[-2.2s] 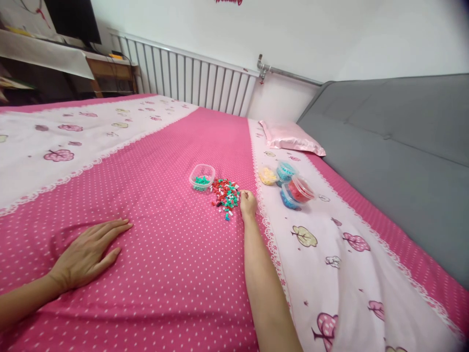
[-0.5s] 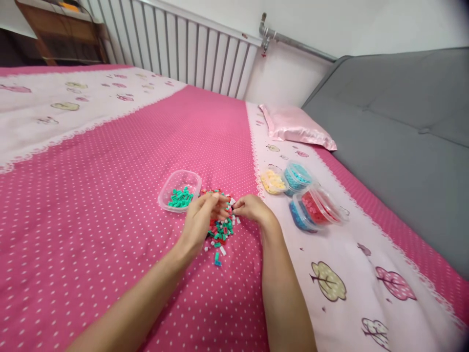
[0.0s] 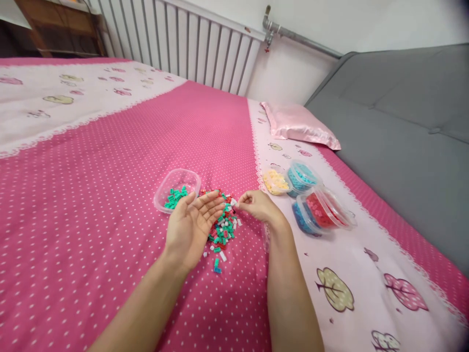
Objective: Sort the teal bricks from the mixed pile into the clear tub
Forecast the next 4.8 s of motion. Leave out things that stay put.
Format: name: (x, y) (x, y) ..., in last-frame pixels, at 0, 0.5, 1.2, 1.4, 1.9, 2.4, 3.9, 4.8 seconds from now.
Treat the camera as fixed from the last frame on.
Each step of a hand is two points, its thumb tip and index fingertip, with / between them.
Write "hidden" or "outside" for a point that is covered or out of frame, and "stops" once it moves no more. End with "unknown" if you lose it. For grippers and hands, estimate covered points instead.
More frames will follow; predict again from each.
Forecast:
clear plastic tub with teal bricks: (177, 191) (177, 191) (177, 191) (177, 191) (177, 191) (177, 191) (176, 206) (176, 206)
small handful of teal bricks: hidden (217, 198) (165, 197) (161, 196) hidden hidden hidden hidden
left hand: (197, 196)/(215, 194) (198, 200)/(210, 193) (139, 184)/(167, 176) (128, 180)/(162, 176) (118, 172)/(165, 173) (162, 185)/(153, 177) (160, 201)/(155, 196) (161, 202)/(156, 196)
right hand: (236, 206)/(238, 208) (220, 186)/(221, 183) (243, 167)/(224, 176) (234, 170)/(219, 179) (217, 221)/(209, 219) (218, 226)/(210, 227) (232, 204)/(222, 199) (223, 206)/(219, 203)

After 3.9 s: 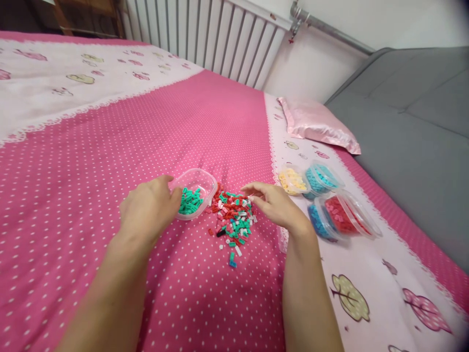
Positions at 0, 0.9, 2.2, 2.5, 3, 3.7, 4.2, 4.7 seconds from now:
small handful of teal bricks: hidden hidden hidden hidden (254, 192) (270, 183) hidden hidden
right hand: (251, 197)/(241, 192) (242, 199)/(238, 195) (254, 208)/(246, 205) (251, 210)/(246, 205) (250, 197)/(252, 190) (277, 166)/(278, 165) (253, 188)/(255, 189) (249, 211)/(243, 204)

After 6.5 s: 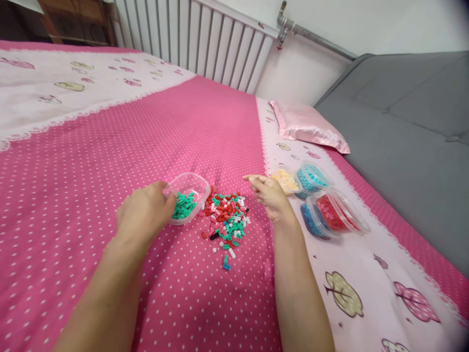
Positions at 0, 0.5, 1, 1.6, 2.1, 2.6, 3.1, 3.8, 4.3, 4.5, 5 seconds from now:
small handful of teal bricks: hidden hidden hidden hidden hidden (256, 190) (260, 185) (257, 190) (254, 193) (253, 194) (254, 180)
right hand: (248, 178)/(244, 178) (239, 200)/(232, 198) (242, 203)/(236, 200) (239, 207)/(239, 206) (239, 204)/(243, 205) (244, 182)/(247, 185) (262, 168)/(257, 173) (236, 203)/(239, 206) (236, 206)/(238, 205) (235, 198)/(237, 195) (255, 177)/(257, 172)

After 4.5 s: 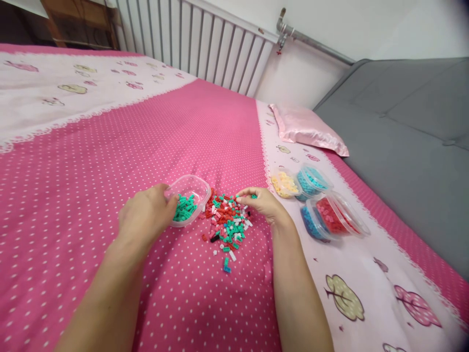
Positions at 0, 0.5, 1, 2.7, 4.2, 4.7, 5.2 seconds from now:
clear plastic tub with teal bricks: (188, 200) (188, 200) (190, 202) (173, 202) stops
pile of mixed red, teal and white bricks: (228, 221) (228, 221) (228, 221) (229, 233) (230, 238) (223, 236) (209, 277)
small handful of teal bricks: (254, 197) (255, 183) (253, 188) hidden hidden hidden hidden
left hand: (173, 195)/(167, 190) (175, 195)/(167, 189) (176, 196)/(169, 192) (242, 218)/(240, 200) (229, 237)/(227, 216) (227, 219)/(224, 208) (214, 269)/(217, 251)
right hand: (236, 201)/(238, 197) (256, 179)/(257, 174) (259, 183)/(258, 174) (215, 207)/(211, 213) (248, 227)/(239, 210) (233, 217)/(225, 208) (227, 272)/(210, 255)

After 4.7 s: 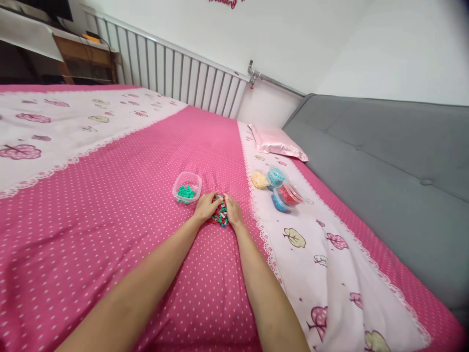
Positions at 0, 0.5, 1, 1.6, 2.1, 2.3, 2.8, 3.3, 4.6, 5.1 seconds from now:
pile of mixed red, teal and white bricks: (221, 212) (215, 229) (214, 232) (212, 236) (209, 238) (211, 237) stops
left hand: (222, 198)/(220, 193) (218, 218)/(218, 213) (212, 218)/(212, 212) (203, 223)/(210, 215) (203, 244)/(203, 225) (195, 269)/(192, 234) (191, 292)/(185, 249) (198, 278)/(195, 239) (189, 251)/(191, 234) (192, 249)/(196, 228)
right hand: (226, 196)/(220, 194) (225, 217)/(214, 214) (229, 213)/(223, 207) (234, 218)/(217, 213) (228, 240)/(233, 229) (222, 252)/(231, 236) (217, 267)/(234, 246) (221, 260)/(227, 235) (237, 246)/(234, 236) (234, 247)/(235, 239)

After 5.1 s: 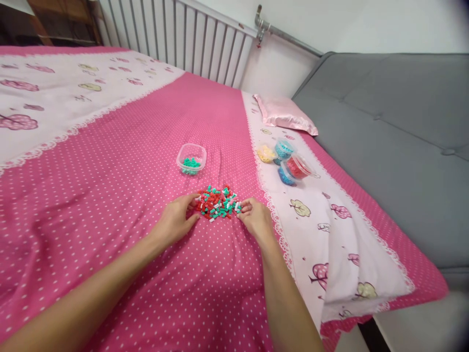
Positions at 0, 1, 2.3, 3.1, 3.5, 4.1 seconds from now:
left hand: (199, 214)/(202, 197) (209, 220)/(209, 199) (212, 218)/(207, 192) (216, 200)/(214, 188) (211, 188)/(212, 180) (212, 191)/(212, 181)
right hand: (239, 214)/(240, 207) (227, 215)/(229, 197) (224, 212)/(225, 189) (224, 200)/(225, 182) (224, 195)/(223, 178) (235, 193)/(237, 177)

